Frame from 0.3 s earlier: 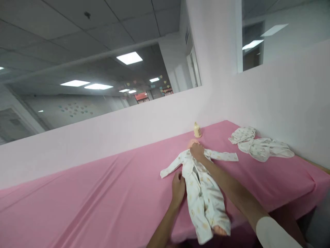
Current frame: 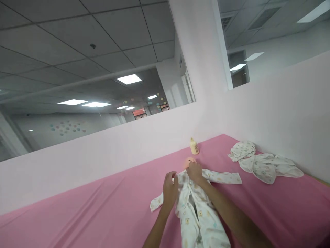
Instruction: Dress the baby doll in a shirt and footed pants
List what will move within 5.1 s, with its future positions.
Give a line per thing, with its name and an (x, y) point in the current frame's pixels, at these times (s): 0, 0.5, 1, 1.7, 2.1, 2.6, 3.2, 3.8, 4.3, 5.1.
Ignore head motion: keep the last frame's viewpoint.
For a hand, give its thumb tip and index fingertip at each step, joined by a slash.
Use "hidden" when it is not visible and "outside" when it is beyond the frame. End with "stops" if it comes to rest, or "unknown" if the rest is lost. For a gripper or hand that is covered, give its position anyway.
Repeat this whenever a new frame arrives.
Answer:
left hand: (175, 176)/(177, 174) (188, 169)/(191, 168) (189, 169)/(192, 172) (184, 173)/(185, 171) (185, 179)/(188, 178) (186, 176)/(190, 176) (183, 174)/(189, 176) (184, 175)/(188, 176) (182, 172)/(185, 174) (184, 180)/(185, 182)

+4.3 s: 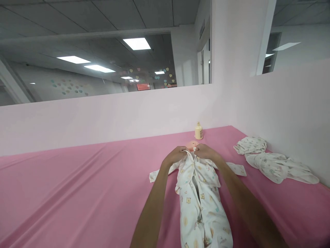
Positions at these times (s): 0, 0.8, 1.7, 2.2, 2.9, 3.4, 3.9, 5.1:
white patterned baby shirt: (196, 169) (196, 172) (196, 170) (197, 170) (199, 168) (208, 167) (199, 166) (187, 175)
left hand: (188, 154)/(190, 155) (187, 162)/(188, 163) (189, 165)/(188, 168) (193, 166)/(190, 164) (189, 160)/(187, 160) (156, 165)/(155, 167) (172, 163)/(168, 168) (164, 170)/(164, 170)
right hand: (197, 155)/(201, 155) (196, 165)/(195, 164) (196, 163)/(194, 166) (200, 163)/(201, 166) (206, 156)/(207, 160) (240, 159)/(238, 163) (180, 162)/(180, 157) (178, 166)/(175, 163)

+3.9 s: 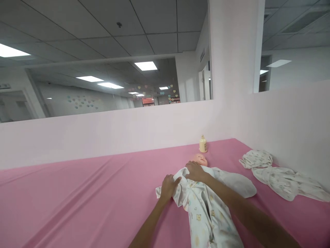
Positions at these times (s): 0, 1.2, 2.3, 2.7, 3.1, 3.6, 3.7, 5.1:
baby doll: (204, 193) (210, 193) (210, 195) (208, 189) stops
white patterned baby shirt: (206, 180) (195, 190) (218, 182) (226, 181) (227, 181) (230, 182) (230, 182) (233, 184)
left hand: (179, 176)/(176, 182) (171, 183)/(171, 184) (169, 185)/(169, 184) (154, 176)/(154, 178) (211, 165)/(211, 162) (224, 175)/(223, 167) (224, 175)/(223, 167) (228, 178)/(231, 178)
right hand: (188, 175)/(187, 170) (185, 180)/(182, 176) (176, 182)/(173, 176) (239, 170)/(241, 170) (248, 175)/(246, 178) (246, 174)/(243, 174) (246, 174)/(243, 174) (239, 173)/(238, 177)

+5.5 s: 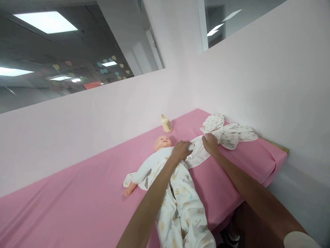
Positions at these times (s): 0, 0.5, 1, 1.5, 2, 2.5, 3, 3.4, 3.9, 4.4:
white patterned baby shirt: (196, 153) (196, 153) (197, 154) (196, 154) (196, 154) (194, 158) (194, 158) (192, 160) stops
right hand: (204, 136)/(203, 141) (208, 135)/(207, 139) (206, 139)/(204, 142) (206, 138)/(204, 142) (205, 139)/(205, 144) (199, 145)/(198, 145) (198, 145)/(198, 148) (197, 145)/(197, 149) (193, 149)/(194, 153) (192, 149)/(194, 153)

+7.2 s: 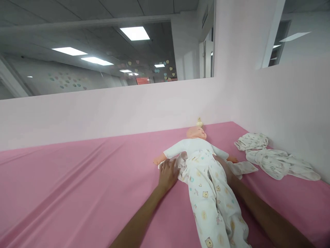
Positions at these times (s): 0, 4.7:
baby doll: (203, 167) (199, 174)
white patterned baby shirt: (183, 167) (114, 191)
right hand: (212, 157)/(204, 162) (193, 165)/(191, 162)

